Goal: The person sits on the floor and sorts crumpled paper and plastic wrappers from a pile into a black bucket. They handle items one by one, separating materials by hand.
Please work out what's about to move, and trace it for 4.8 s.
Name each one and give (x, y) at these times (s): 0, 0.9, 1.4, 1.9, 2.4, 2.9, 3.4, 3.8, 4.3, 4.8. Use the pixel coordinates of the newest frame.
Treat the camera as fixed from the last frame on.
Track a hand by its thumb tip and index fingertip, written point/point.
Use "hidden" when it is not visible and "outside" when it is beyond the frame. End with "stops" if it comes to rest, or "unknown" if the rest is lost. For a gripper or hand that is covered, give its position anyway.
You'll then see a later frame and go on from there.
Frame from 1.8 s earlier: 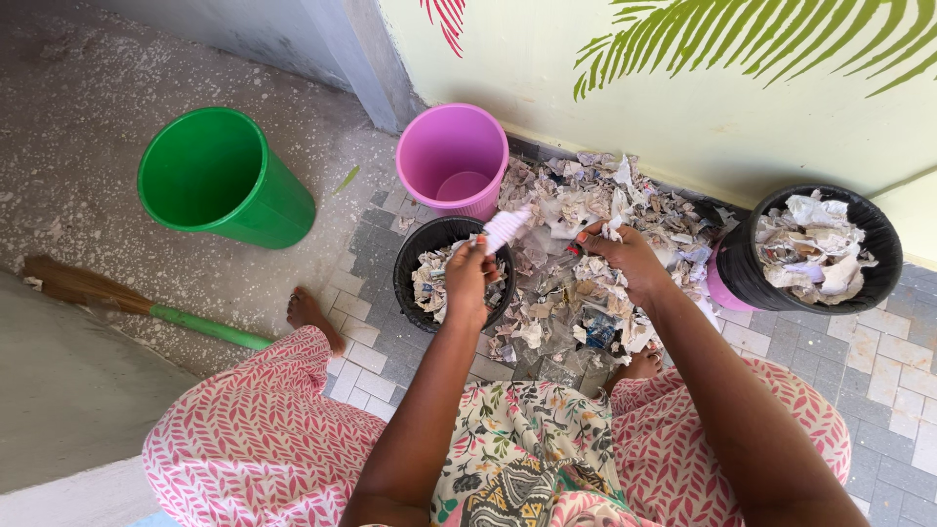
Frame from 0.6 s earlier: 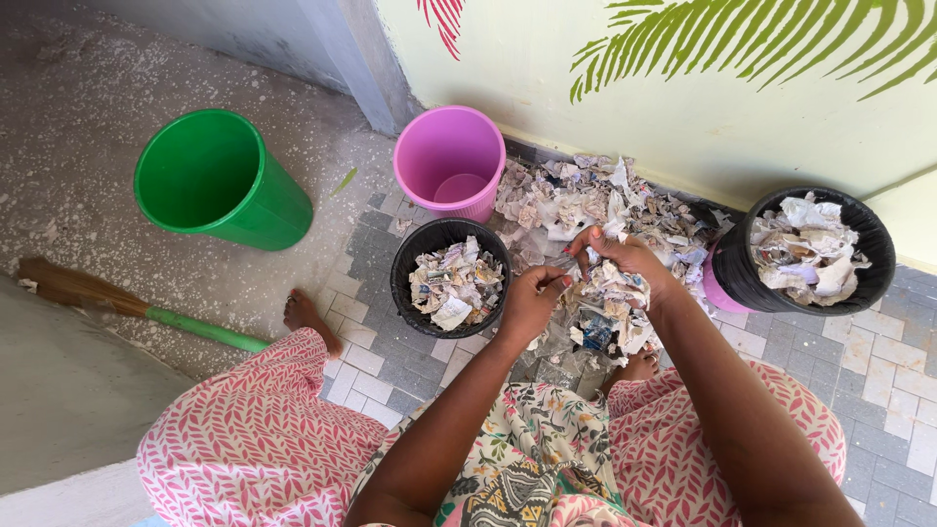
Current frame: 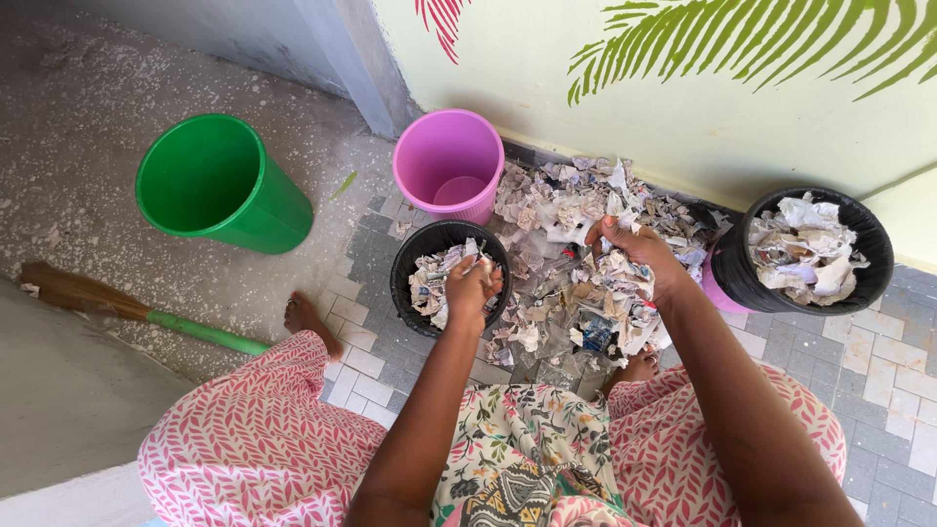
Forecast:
clear plastic wrapper with paper bits: (609, 242) (583, 260) (570, 251) (558, 262) (567, 266) (564, 270) (560, 271) (562, 266) stops
small crumpled newspaper scrap: hidden (570, 271) (516, 250) (529, 260) (540, 276) (544, 279) (531, 270) stops
left hand: (483, 261)/(477, 256) (580, 274)/(575, 268) (518, 248)/(519, 243) (535, 268)/(532, 240) (522, 259)/(520, 231) (544, 269)/(551, 261) (543, 270)/(543, 262) (556, 278)/(550, 256) (545, 263)/(543, 246) (545, 265)/(537, 238)
right hand: (605, 218)/(591, 242) (578, 238)/(561, 253) (568, 263)/(566, 257) (557, 273)/(551, 268) (561, 284)/(558, 284) (565, 295)/(563, 288) (563, 292)/(563, 291) (560, 283)/(563, 279) (561, 282)/(558, 279) (564, 275)/(563, 273)

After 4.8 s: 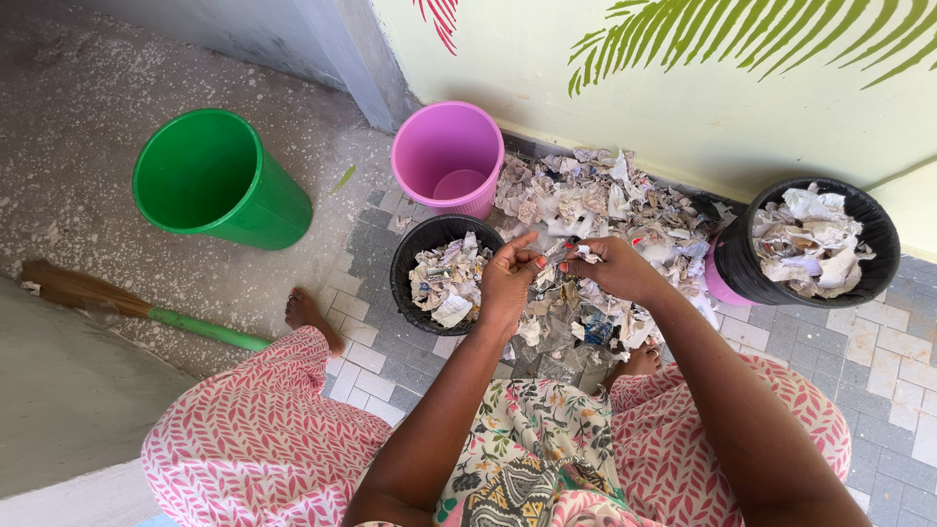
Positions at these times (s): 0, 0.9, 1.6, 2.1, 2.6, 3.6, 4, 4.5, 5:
clear plastic wrapper with paper bits: (565, 256) (571, 251) (570, 250) (586, 240) (583, 242) (585, 251) (596, 242) (596, 250) (633, 242)
small crumpled newspaper scrap: (537, 263) (525, 254) (535, 265) (456, 275) hidden hidden hidden hidden hidden
left hand: (545, 260)/(538, 233) (533, 268)/(527, 239) (560, 266)/(555, 249) (450, 256)/(439, 257) (535, 256)/(539, 246) (468, 248)/(462, 248) (513, 255)/(503, 240) (579, 260)/(588, 255) (544, 306)/(537, 312)
right hand: (565, 270)/(564, 268) (572, 258)/(568, 256) (566, 260)/(559, 261) (572, 246)/(567, 246) (571, 252)/(566, 252) (572, 252)/(564, 264) (592, 227)/(572, 251) (598, 232)/(578, 259) (635, 220)/(605, 248)

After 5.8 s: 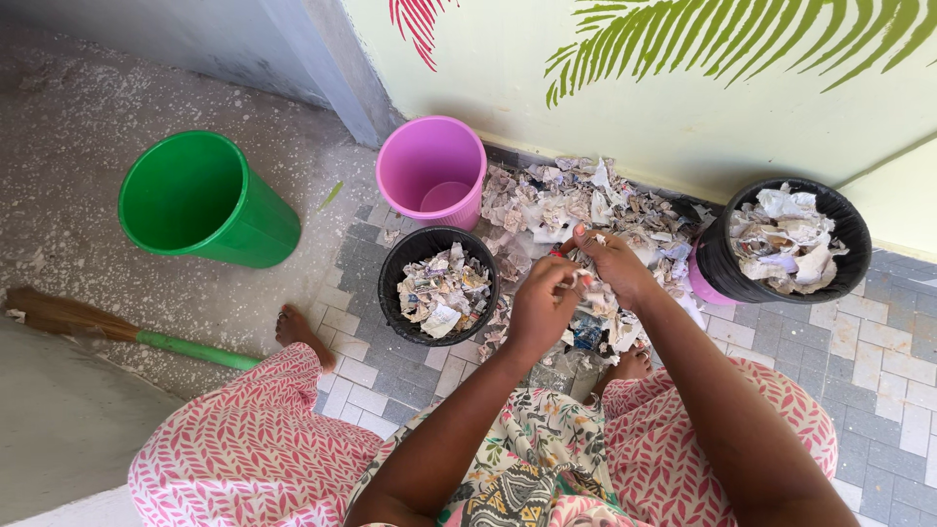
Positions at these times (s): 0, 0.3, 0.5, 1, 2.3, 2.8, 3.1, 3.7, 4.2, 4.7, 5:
clear plastic wrapper with paper bits: (581, 256) (575, 249) (568, 252) (585, 241) (562, 260) (570, 253) (570, 249) (587, 236) (583, 241) (587, 238) (576, 246)
white paper scrap: hidden hidden hidden hidden (522, 262) (535, 262) (541, 262) (426, 266) (408, 274) stops
left hand: (590, 281)/(581, 274) (533, 252)/(537, 254) (511, 248)/(515, 252) (453, 271)/(413, 277) (536, 269)/(528, 250) (518, 256)/(523, 264) (528, 259)/(523, 257) (434, 275)/(421, 278) (572, 289)/(562, 262) (549, 262)/(548, 267) (533, 259)/(544, 270)
right hand: (578, 230)/(564, 251) (578, 233)/(567, 251) (565, 257)/(565, 261) (577, 232)/(571, 256) (545, 270)/(543, 268) (557, 259)/(557, 262) (557, 255)/(557, 254) (572, 236)/(577, 239) (575, 226)/(567, 249) (578, 227)/(573, 247) (563, 245)/(564, 248)

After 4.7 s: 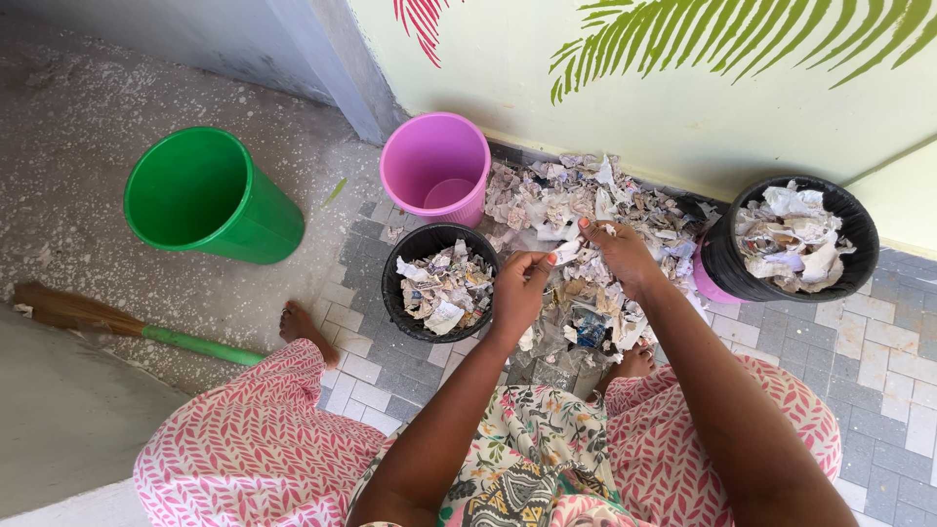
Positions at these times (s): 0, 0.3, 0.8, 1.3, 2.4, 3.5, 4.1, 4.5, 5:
clear plastic wrapper with paper bits: (591, 234) (581, 242) (571, 243) (589, 233) (576, 248) (573, 249) (571, 254) (572, 252) (583, 245)
white printed paper scrap: (565, 252) (555, 251) (533, 250) (459, 269) hidden hidden hidden hidden hidden
left hand: (554, 258)/(552, 263) (537, 255)/(548, 265) (515, 254)/(521, 256) (477, 269)/(458, 266) (529, 251)/(529, 253) (544, 263)/(544, 260) (541, 263)/(543, 258) (530, 265)/(535, 256) (520, 262)/(525, 254)
right hand: (583, 222)/(577, 243) (568, 241)/(568, 244) (562, 253)/(563, 251) (581, 222)/(575, 245) (566, 258)/(563, 252) (566, 244)/(561, 244) (557, 266)/(552, 260) (561, 261)/(558, 257) (574, 252)/(571, 254)

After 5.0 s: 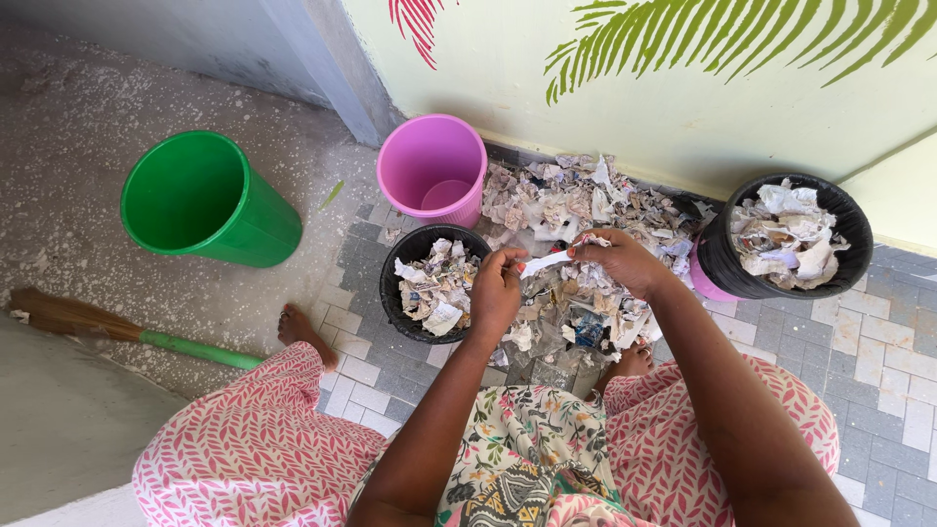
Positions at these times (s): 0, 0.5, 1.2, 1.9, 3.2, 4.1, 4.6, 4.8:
clear plastic wrapper with paper bits: (581, 246) (573, 255) (586, 240) (570, 260) (564, 277) (570, 278) (587, 255) (589, 250)
white paper strip: (545, 263) (556, 281) (542, 264) (545, 274) (547, 284) (556, 292) (531, 269) (523, 271)
left hand: (518, 264)/(523, 255) (557, 279)/(555, 265) (537, 267)/(536, 270) (539, 264)/(542, 265) (542, 276)/(531, 269) (553, 286)/(549, 283) (528, 261)/(532, 262) (519, 256)/(524, 256)
right hand: (572, 253)/(570, 256) (567, 263)/(565, 263) (576, 247)/(574, 249) (554, 271)/(548, 268) (553, 293)/(552, 289) (563, 290)/(560, 286) (572, 265)/(568, 263) (575, 258)/(576, 259)

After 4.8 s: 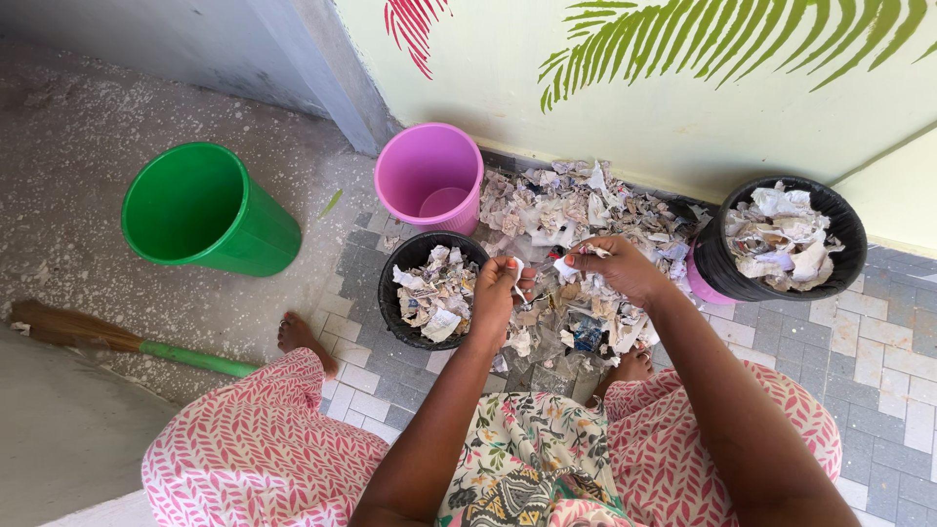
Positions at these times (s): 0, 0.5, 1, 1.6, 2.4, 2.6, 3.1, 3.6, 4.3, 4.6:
clear plastic wrapper with paper bits: (583, 255) (573, 251) (579, 244) (565, 258) (577, 251) (566, 257) (559, 281) (547, 272) stops
white paper strip: (518, 277) (492, 269) hidden hidden hidden hidden hidden hidden hidden hidden
left hand: (514, 262)/(520, 262) (503, 277)/(497, 266) (500, 265)/(492, 253) (544, 275)/(543, 275) (463, 270)/(447, 258) (507, 272)/(501, 258) (544, 281)/(548, 272) (532, 273)/(533, 271) (518, 268)/(531, 261) (543, 279)/(541, 267)
right hand: (570, 263)/(570, 264) (561, 253)/(554, 256) (572, 237)/(566, 259) (562, 257)/(559, 257) (564, 253)/(563, 258) (560, 260)/(555, 260) (548, 306)/(537, 299) (548, 276)/(544, 275) (557, 266)/(554, 277) (553, 271)/(554, 284)

